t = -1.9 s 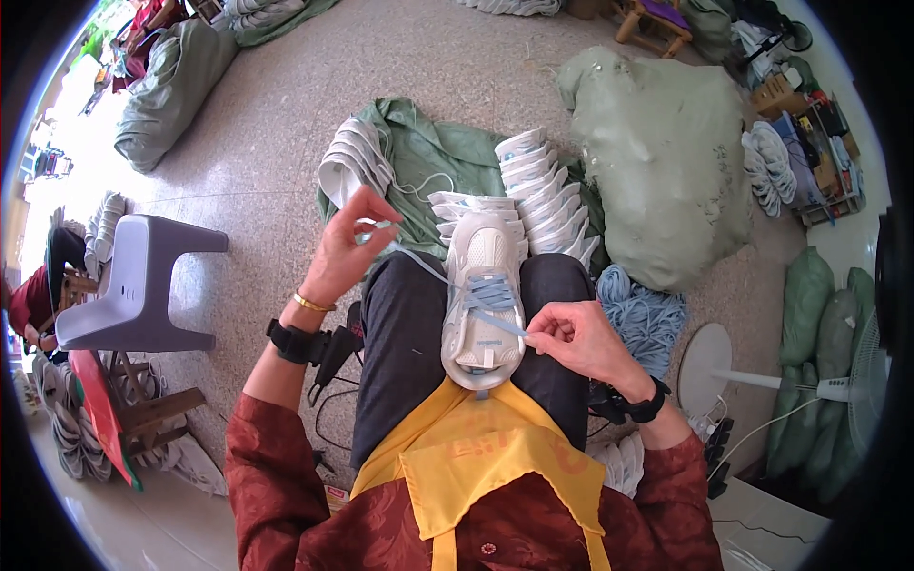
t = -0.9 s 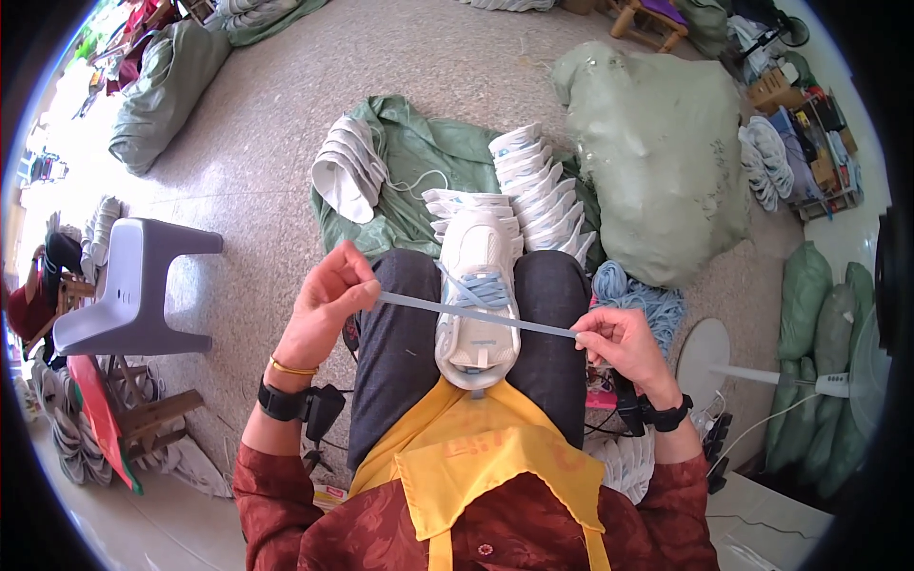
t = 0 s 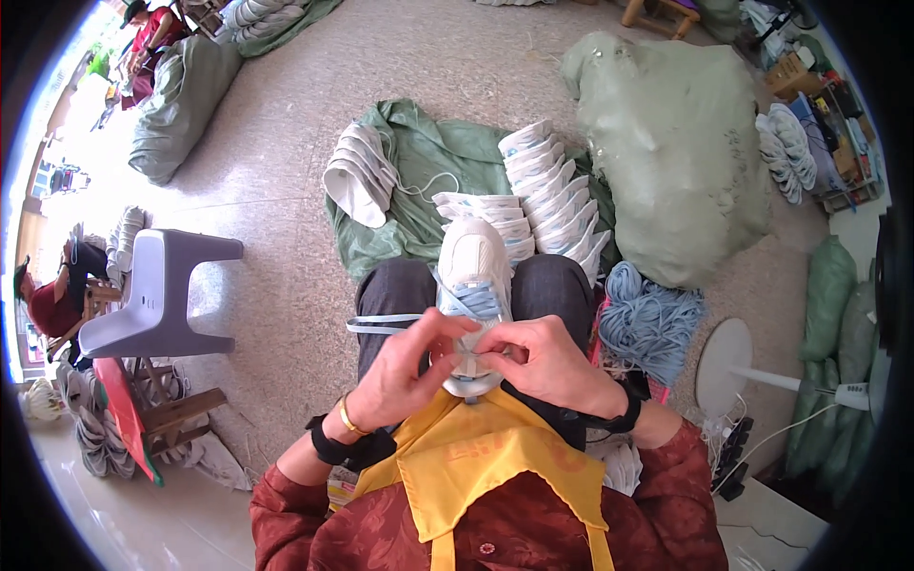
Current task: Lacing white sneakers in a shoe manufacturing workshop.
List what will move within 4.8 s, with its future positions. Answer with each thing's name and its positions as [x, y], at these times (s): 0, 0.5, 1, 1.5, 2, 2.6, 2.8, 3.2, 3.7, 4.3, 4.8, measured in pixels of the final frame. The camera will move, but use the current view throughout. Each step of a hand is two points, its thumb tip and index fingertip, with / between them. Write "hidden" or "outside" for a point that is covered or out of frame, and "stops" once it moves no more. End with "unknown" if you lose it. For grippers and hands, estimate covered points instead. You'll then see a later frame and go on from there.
white sneaker upper: [473, 305] [485, 304] [476, 313] [461, 323] [459, 325] [461, 328] [463, 328] [463, 333] [461, 332] [463, 331] [465, 339]
left hand: [449, 357]/[452, 341] [455, 352]/[449, 349] [452, 335]/[447, 339] [459, 330]/[450, 332] [457, 333]/[453, 329] [466, 337]/[462, 330] [465, 327]/[460, 318] [467, 326]/[466, 319] [464, 319]/[465, 310] [468, 312]/[463, 306] [457, 326]/[456, 320]
right hand: [484, 358]/[483, 347] [488, 356]/[491, 338] [491, 375]/[495, 357] [487, 374]/[484, 367] [486, 368]/[490, 364] [488, 366]/[491, 366] [485, 366]/[491, 365] [485, 366]/[491, 365] [490, 367]/[492, 361] [493, 315]/[495, 311] [511, 333]/[515, 326]

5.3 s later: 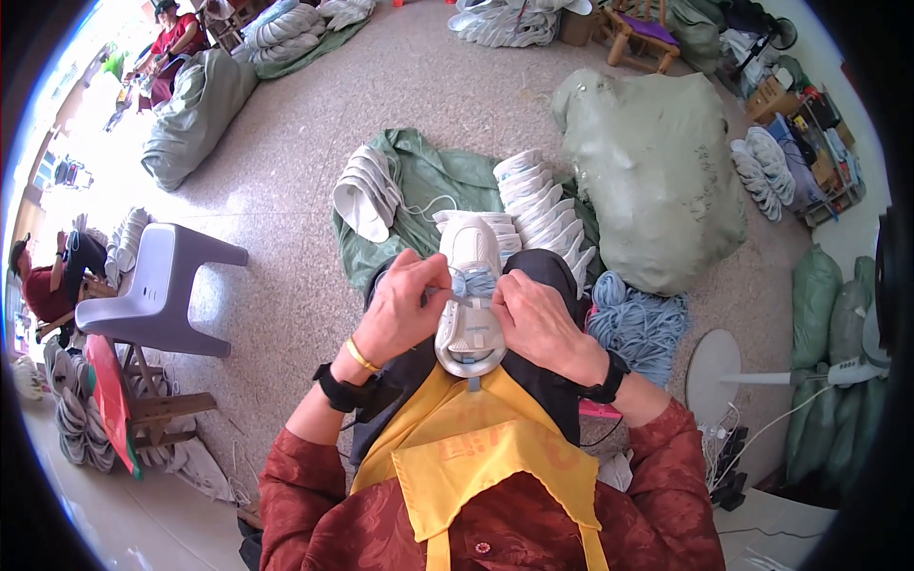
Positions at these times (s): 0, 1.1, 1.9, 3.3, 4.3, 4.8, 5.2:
left hand: [441, 293]/[441, 288] [446, 285]/[438, 287] [449, 286]/[453, 279] [455, 288]/[449, 284] [473, 314]/[463, 308] [461, 319]/[453, 302] [462, 323]/[455, 304]
right hand: [498, 304]/[503, 297] [673, 249]/[663, 243] [637, 262]/[635, 258] [540, 284]/[535, 286] [521, 299]/[516, 285] [498, 311]/[502, 305] [500, 307]/[505, 303]

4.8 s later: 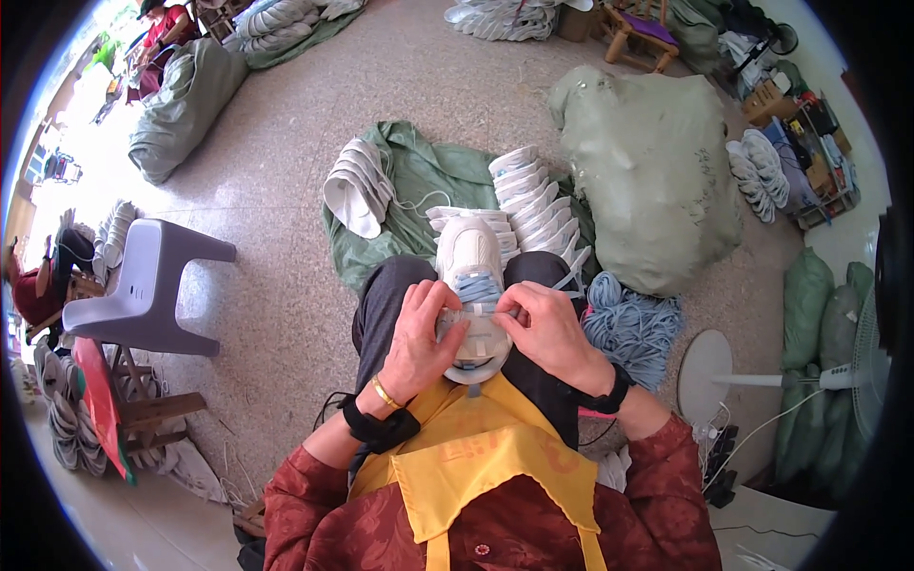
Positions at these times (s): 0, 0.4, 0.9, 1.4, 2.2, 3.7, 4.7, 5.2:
left hand: [460, 324]/[453, 307] [461, 328]/[454, 309] [462, 328]/[455, 310] [462, 327]/[458, 310] [460, 322]/[456, 308] [305, 337]/[296, 323] [420, 317]/[411, 313] [393, 318]/[388, 314]
right hand: [498, 316]/[503, 310] [500, 312]/[505, 308] [502, 308]/[507, 306] [495, 307]/[501, 305] [491, 306]/[499, 300] [516, 310]/[511, 296] [527, 305]/[533, 302] [555, 303]/[558, 301]

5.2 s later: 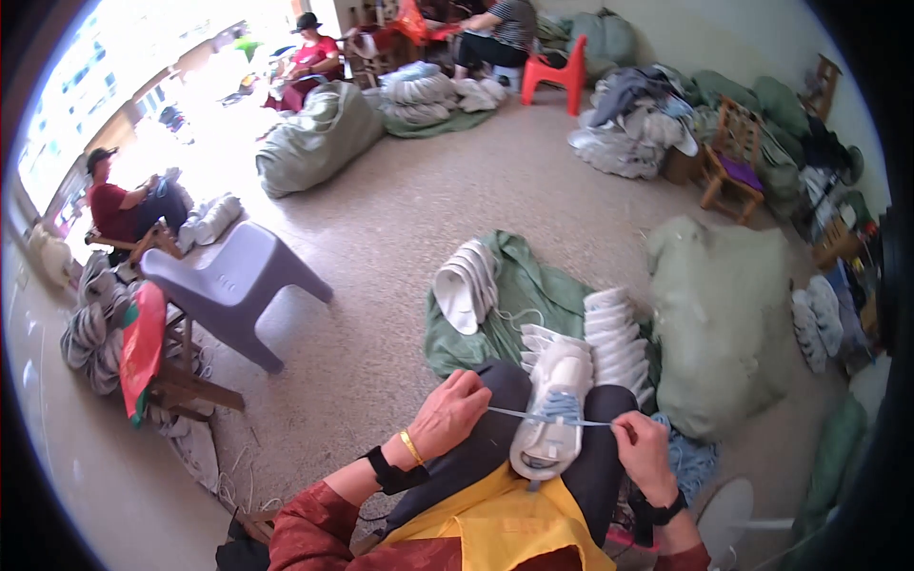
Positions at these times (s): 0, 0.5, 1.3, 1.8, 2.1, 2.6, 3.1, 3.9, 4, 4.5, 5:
left hand: [484, 406]/[482, 402] [405, 380]/[401, 378] [343, 363]/[339, 360] [324, 355]/[318, 353] [321, 355]/[316, 352] [309, 352]/[307, 348] [323, 312]/[324, 314] [509, 429]/[498, 427] [511, 422]/[501, 419] [512, 417]/[503, 414] [514, 410]/[505, 407]
right hand: [617, 425]/[620, 425] [653, 424]/[652, 423] [677, 431]/[675, 431] [696, 439]/[694, 436] [703, 448]/[700, 444] [708, 458]/[706, 455] [672, 431]/[672, 443] [593, 401]/[585, 402] [593, 403]/[586, 401] [583, 412]/[581, 407] [580, 413]/[579, 410]

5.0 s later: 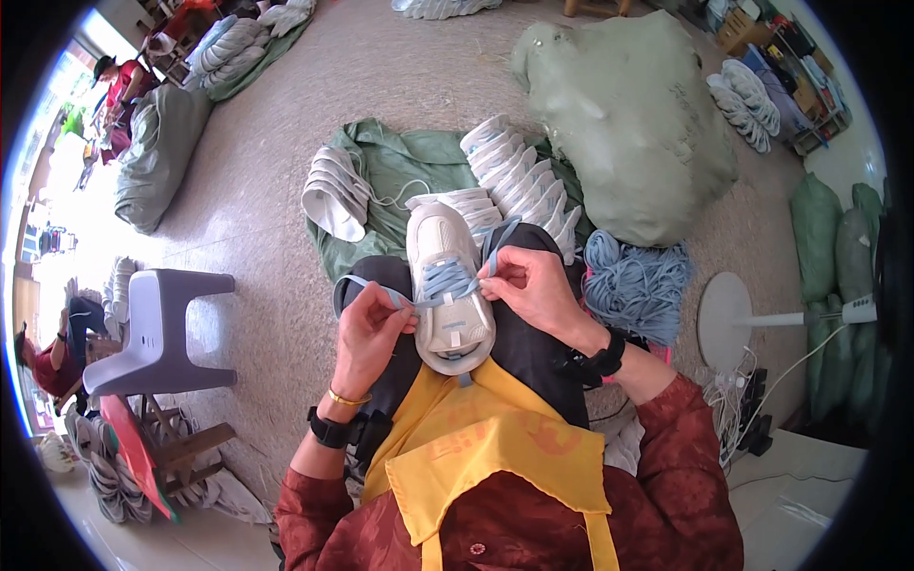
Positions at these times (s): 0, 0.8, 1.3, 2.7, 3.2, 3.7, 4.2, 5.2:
left hand: [408, 309]/[395, 311] [419, 300]/[408, 303] [424, 303]/[409, 304] [427, 303]/[419, 299] [437, 318]/[420, 303] [427, 320]/[423, 304] [456, 311]/[455, 294] [351, 326]/[343, 320]
right hand: [485, 280]/[482, 277] [487, 279]/[487, 277] [486, 279]/[491, 271] [484, 292]/[482, 286] [448, 310]/[449, 302] [439, 307]/[446, 303] [471, 333]/[480, 335] [571, 296]/[570, 289]

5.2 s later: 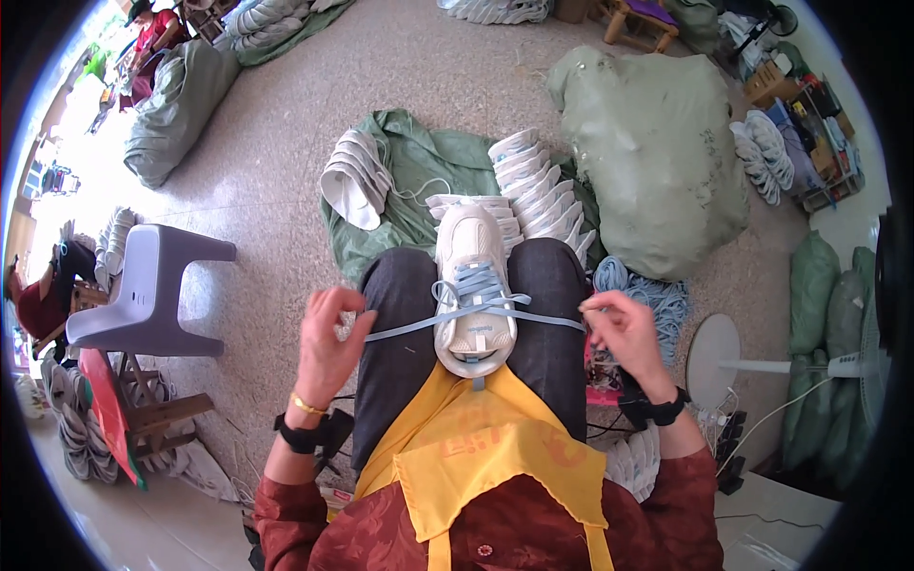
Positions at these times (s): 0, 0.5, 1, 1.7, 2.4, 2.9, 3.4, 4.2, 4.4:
left hand: [368, 315]/[360, 308] [430, 294]/[428, 284] [452, 310]/[445, 302] [456, 323]/[442, 321] [399, 337]/[386, 332] [391, 353]/[378, 349] [377, 344]/[369, 342] [277, 350]/[270, 351] [256, 350]/[249, 351]
right hand: [587, 316]/[586, 309] [554, 318]/[560, 319] [616, 325]/[620, 326] [518, 291]/[512, 291] [511, 289]/[513, 284] [529, 334]/[532, 315] [544, 321]/[542, 310] [652, 302]/[648, 295] [657, 304]/[652, 298]

